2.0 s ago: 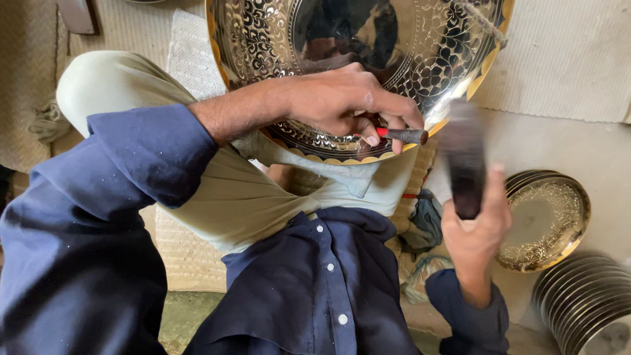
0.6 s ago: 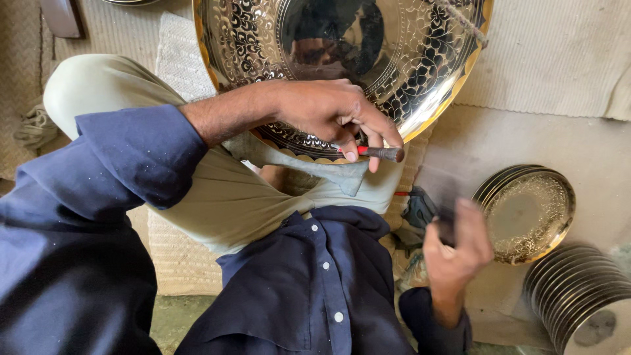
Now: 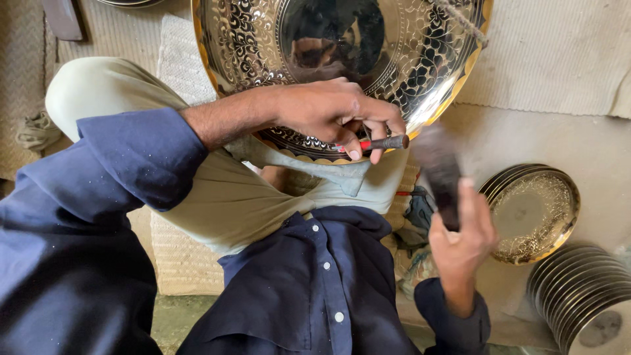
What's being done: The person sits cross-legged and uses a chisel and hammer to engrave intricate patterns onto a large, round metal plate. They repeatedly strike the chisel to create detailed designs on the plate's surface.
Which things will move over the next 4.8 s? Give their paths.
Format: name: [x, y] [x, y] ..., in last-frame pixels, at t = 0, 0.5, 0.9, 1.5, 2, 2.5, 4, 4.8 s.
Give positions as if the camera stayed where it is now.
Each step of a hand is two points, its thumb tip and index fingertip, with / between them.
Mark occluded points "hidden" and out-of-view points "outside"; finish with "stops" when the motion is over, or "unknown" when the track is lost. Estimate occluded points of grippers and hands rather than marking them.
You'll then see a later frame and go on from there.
dark wooden mallet stick: [441, 177] [482, 176] [463, 169] [449, 169] [462, 168] [480, 164] [492, 141] [447, 146]
left hand: [356, 162]/[405, 139] [361, 161]/[406, 143] [360, 158]/[407, 142] [358, 158]/[407, 145] [368, 152]/[411, 137] [352, 147]/[410, 145] stops
right hand: [443, 217]/[463, 186] [441, 204]/[491, 163] [452, 203]/[491, 169] [461, 191]/[481, 158] [429, 198]/[462, 170] [416, 190]/[479, 178] [438, 180]/[505, 133] [443, 183]/[486, 139]

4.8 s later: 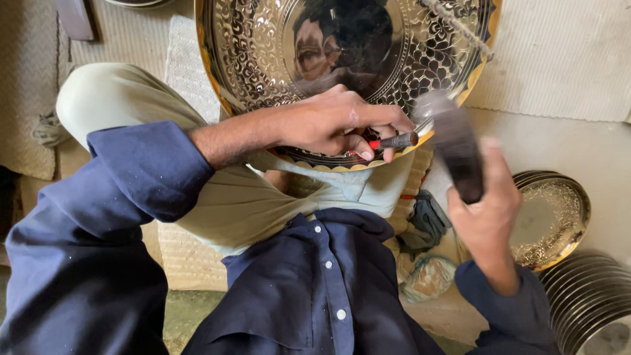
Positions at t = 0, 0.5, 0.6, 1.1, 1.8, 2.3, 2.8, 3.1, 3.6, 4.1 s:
small metal chisel with red band: [390, 142] [386, 132] [386, 117] [391, 128] [393, 120] [394, 119] [394, 118] [387, 123] [391, 112] [393, 112]
dark wooden mallet stick: [456, 148] [472, 149] [500, 166] [540, 182] [494, 118] [465, 114] [484, 112] [445, 125] [500, 104] [459, 97]
left hand: [360, 148]/[413, 131] [359, 138]/[401, 126] [374, 138]/[403, 104] [376, 146]/[410, 112] [381, 138]/[408, 100] [382, 137]/[410, 102] [381, 136]/[410, 101] [379, 136]/[410, 104] [385, 130]/[410, 93] [383, 129]/[405, 88]
right hand: [450, 186]/[495, 141] [433, 188]/[487, 152] [429, 184]/[495, 163] [463, 183]/[553, 185] [452, 173]/[520, 118] [464, 165]/[494, 107] [471, 158]/[511, 107] [477, 155]/[504, 106] [477, 162]/[529, 108] [472, 149]/[498, 96]

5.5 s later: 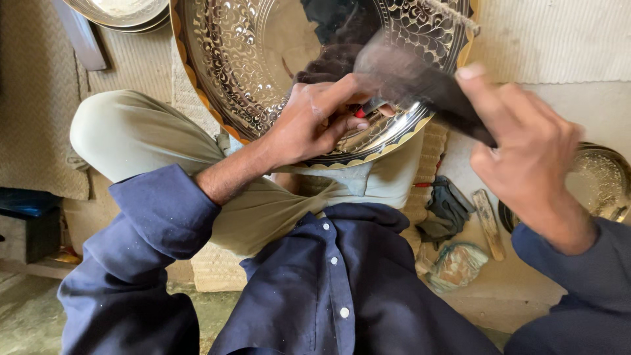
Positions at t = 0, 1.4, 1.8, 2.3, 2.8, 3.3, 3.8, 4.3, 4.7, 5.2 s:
small metal chisel with red band: [368, 107] [369, 93] [368, 94] [369, 94] [362, 97] [379, 93] [376, 89] stops
dark wooden mallet stick: [434, 91] [459, 71] [448, 79] [500, 81] [433, 84] [549, 130] [493, 85] [505, 84] [521, 84] [449, 82]
left hand: [363, 122]/[374, 88] [367, 110]/[368, 71] [356, 108]/[366, 71] [361, 109]/[367, 75] [363, 104]/[372, 68] [365, 106]/[384, 78] [361, 100]/[380, 69] [364, 101]/[377, 68] [359, 98]/[375, 69] [358, 102]/[374, 68]
right hand: [480, 122]/[485, 70] [472, 112]/[488, 55] [471, 121]/[496, 56] [485, 114]/[491, 72] [472, 122]/[487, 73] [491, 132]/[548, 86] [470, 125]/[521, 60] [481, 119]/[486, 64] [489, 119]/[517, 65] [481, 128]/[516, 73]

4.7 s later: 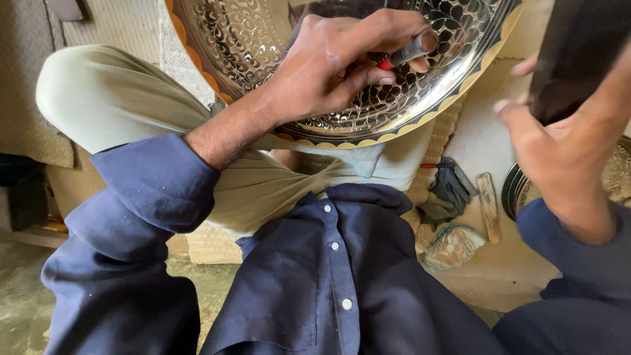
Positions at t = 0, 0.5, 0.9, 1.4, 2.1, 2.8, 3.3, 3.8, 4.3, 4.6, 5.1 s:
small metal chisel with red band: [404, 53] [403, 55] [345, 23] [328, 64] [342, 73] [333, 73] [327, 73] [335, 70] [332, 76] [333, 79] [339, 59]
dark wooden mallet stick: [580, 54] [487, 49] [574, 71] [563, 73] [462, 2] [409, 42] [422, 10] [421, 13] [417, 30] outside [582, 151]
left hand: [382, 65]/[410, 27] [381, 70]/[409, 26] [356, 47]/outside [348, 80]/[322, 47] [347, 89]/[340, 59] [341, 93]/[312, 54] [342, 91]/[320, 65] [348, 89]/[329, 62] [344, 90]/[324, 55] [344, 97]/[330, 69] [352, 78]/[343, 31]
right hand: [528, 97]/[584, 29] [515, 107]/[578, 40] [487, 118]/[590, 85] [466, 122]/[525, 95] [539, 69]/outside [547, 56]/outside [540, 64]/outside [542, 56]/outside [551, 69]/outside [546, 50]/outside [489, 145]/[581, 110]

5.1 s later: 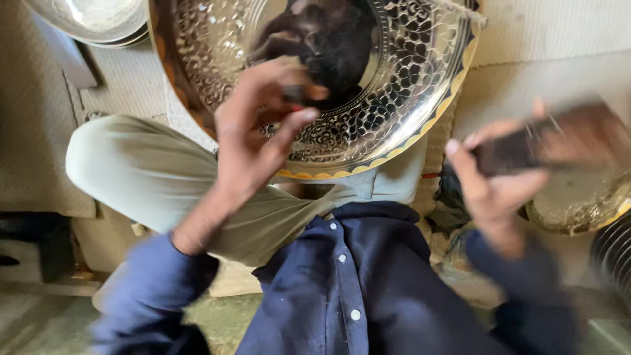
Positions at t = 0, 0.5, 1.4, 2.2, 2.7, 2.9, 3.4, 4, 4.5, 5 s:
small metal chisel with red band: [295, 97] [386, 133] [386, 138] [387, 139] [386, 144] [386, 144] [390, 132] [315, 110] [317, 123] [321, 121]
dark wooden mallet stick: [547, 141] [487, 178] [455, 154] [440, 158] [466, 154] [461, 156] [534, 192] [472, 160] [506, 77] [398, 74]
left hand: [312, 110]/[292, 73] [363, 130]/[414, 117] [358, 143]/[407, 131] [353, 136]/[405, 132] [362, 149]/[411, 138] [364, 150]/[412, 140] [360, 131]/[413, 121] [340, 121]/[315, 80] [331, 139]/[310, 107] [334, 138]/[319, 108]
right hand: [461, 147]/[538, 103] [422, 202]/[468, 181] [449, 180]/[481, 176] [445, 181]/[461, 168] [448, 175]/[498, 157] [450, 175]/[486, 162] [457, 177]/[549, 185] [416, 167]/[455, 157] [479, 125]/[539, 76] [482, 108]/[433, 42]

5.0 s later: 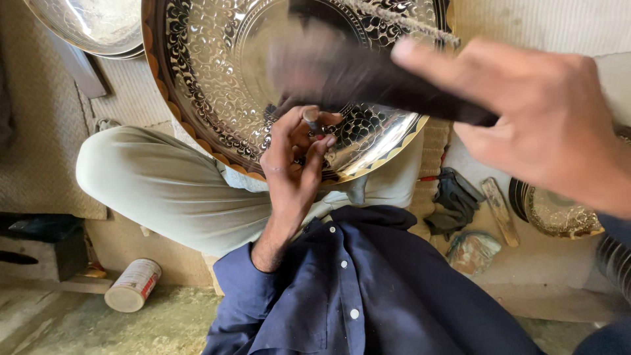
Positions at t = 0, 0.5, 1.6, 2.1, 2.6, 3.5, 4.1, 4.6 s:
small metal chisel with red band: [313, 121] [309, 123] hidden [314, 120] [317, 119] [345, 123] [356, 140] [357, 138]
dark wooden mallet stick: [380, 79] [394, 48] [372, 96] [380, 58] [374, 67] [503, 141] [513, 131] [462, 141]
left hand: [325, 137]/[310, 109] [326, 137]/[303, 110] [323, 136]/[302, 109] [321, 137]/[308, 104] [322, 137]/[309, 106] [343, 145]/[352, 97] [349, 158]/[369, 118] [343, 153]/[372, 117]
right hand: [459, 112]/[408, 50] [472, 98]/[396, 41] [480, 98]/[391, 51] [460, 90]/[400, 30] [461, 109]/[381, 50] [425, 184]/[471, 144] [455, 175]/[536, 133] [463, 162]/[498, 113]

